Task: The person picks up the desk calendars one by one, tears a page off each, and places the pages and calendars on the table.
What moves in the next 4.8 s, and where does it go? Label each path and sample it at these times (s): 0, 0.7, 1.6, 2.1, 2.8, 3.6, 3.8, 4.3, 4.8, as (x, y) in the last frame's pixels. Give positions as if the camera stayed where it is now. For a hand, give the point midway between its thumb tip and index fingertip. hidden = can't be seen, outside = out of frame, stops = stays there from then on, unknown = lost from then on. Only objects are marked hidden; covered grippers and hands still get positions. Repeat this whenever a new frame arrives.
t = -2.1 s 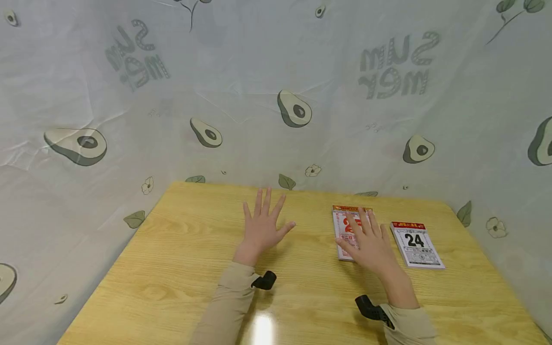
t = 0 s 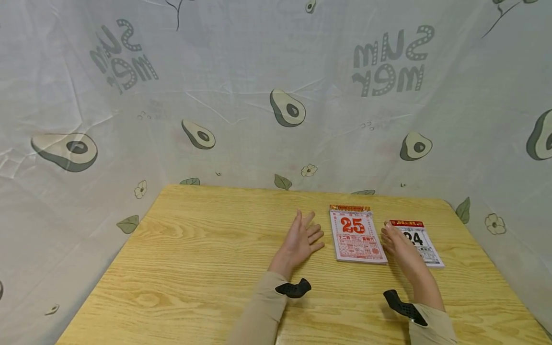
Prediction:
large red tear-off calendar: (356, 234) (356, 234) (357, 234) (356, 234) (357, 232) (351, 222) (348, 220) (341, 215) (331, 211)
left hand: (313, 211) (327, 216) (327, 218) (327, 218) (328, 219) (331, 218) (328, 215) (319, 210) (307, 206)
right hand: (391, 223) (388, 227) (389, 233) (387, 235) (388, 231) (387, 223) (385, 221) (377, 216) (365, 215)

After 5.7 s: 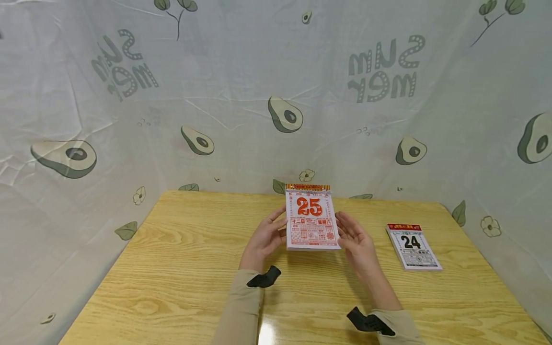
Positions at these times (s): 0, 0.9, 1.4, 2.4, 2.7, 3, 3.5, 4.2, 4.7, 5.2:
large red tear-off calendar: (311, 218) (314, 219) (318, 219) (320, 219) (322, 220) (322, 220) (322, 219) (321, 224) (321, 226) (326, 229)
calendar page with red 25: hidden hidden hidden (320, 220) (322, 220) (323, 220) (323, 218) (322, 217) (326, 215) (337, 216)
left hand: (293, 211) (298, 213) (301, 213) (303, 214) (304, 214) (305, 214) (305, 213) (305, 217) (306, 218) (308, 220)
right hand: (344, 226) (329, 228) (314, 242) (315, 246) (317, 245) (319, 245) (322, 238) (331, 231) (341, 226) (359, 219)

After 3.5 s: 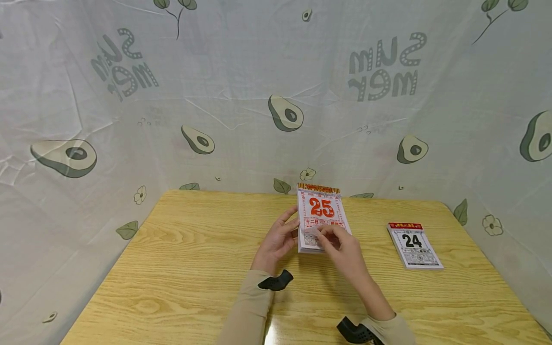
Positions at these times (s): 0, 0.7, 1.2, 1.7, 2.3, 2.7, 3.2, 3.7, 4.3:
large red tear-off calendar: (323, 218) (322, 223) (322, 225) (327, 228) stops
calendar page with red 25: (323, 218) (323, 216) (327, 214) (337, 215) (346, 218) (349, 218) (349, 218) (351, 217) (353, 215)
right hand: (323, 237) (332, 231) (342, 225) (360, 218) (372, 216) (374, 217) stops

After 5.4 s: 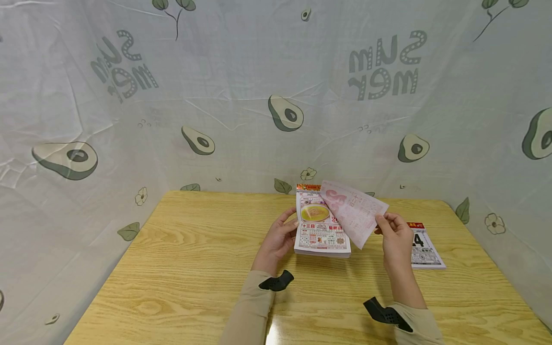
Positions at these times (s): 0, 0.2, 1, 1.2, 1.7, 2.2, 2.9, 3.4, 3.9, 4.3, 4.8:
large red tear-off calendar: (322, 221) (322, 222) (317, 221) (318, 224) (318, 235) (317, 234) (308, 224) (304, 221) (283, 215) (265, 215) (242, 217)
calendar page with red 25: (354, 211) (353, 211) (362, 216) (364, 218) (375, 226) (385, 223) (399, 218) (396, 215) (384, 215) (367, 215) (344, 219)
left hand: (304, 214) (304, 214) (300, 213) (300, 216) (304, 221) (301, 220) (292, 216) (288, 212) (266, 209) (249, 209) (226, 212)
right hand: (382, 215) (384, 214) (393, 214) (391, 215) (397, 214) unknown

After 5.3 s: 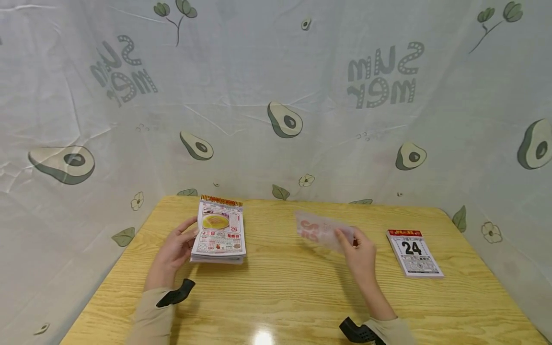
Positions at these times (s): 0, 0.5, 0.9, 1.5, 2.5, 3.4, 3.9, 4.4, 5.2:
large red tear-off calendar: (220, 229) (200, 234) (193, 238) (185, 241) (174, 241) stops
calendar page with red 25: (324, 231) (306, 233) (290, 232) (269, 235) (234, 257) (235, 249) (227, 247) (223, 246) (221, 246)
left hand: (204, 223) (185, 227) (177, 230) (169, 232) (150, 236) (147, 236) (145, 234) (143, 230) (134, 229)
right hand: (342, 233) (324, 233) (307, 232) (283, 235) (241, 279) (222, 271) (215, 267) (209, 265) (205, 263)

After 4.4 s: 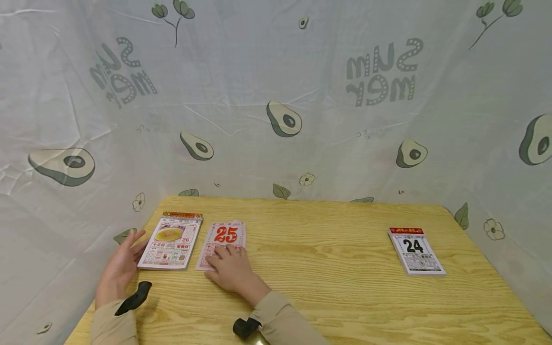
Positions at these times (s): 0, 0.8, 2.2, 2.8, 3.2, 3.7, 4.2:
left hand: (144, 230) (136, 230) (174, 210) (218, 214) (244, 220) (266, 224) (284, 232)
right hand: (211, 265) (207, 263) (253, 247) (278, 241) (296, 239) (322, 232) (348, 222)

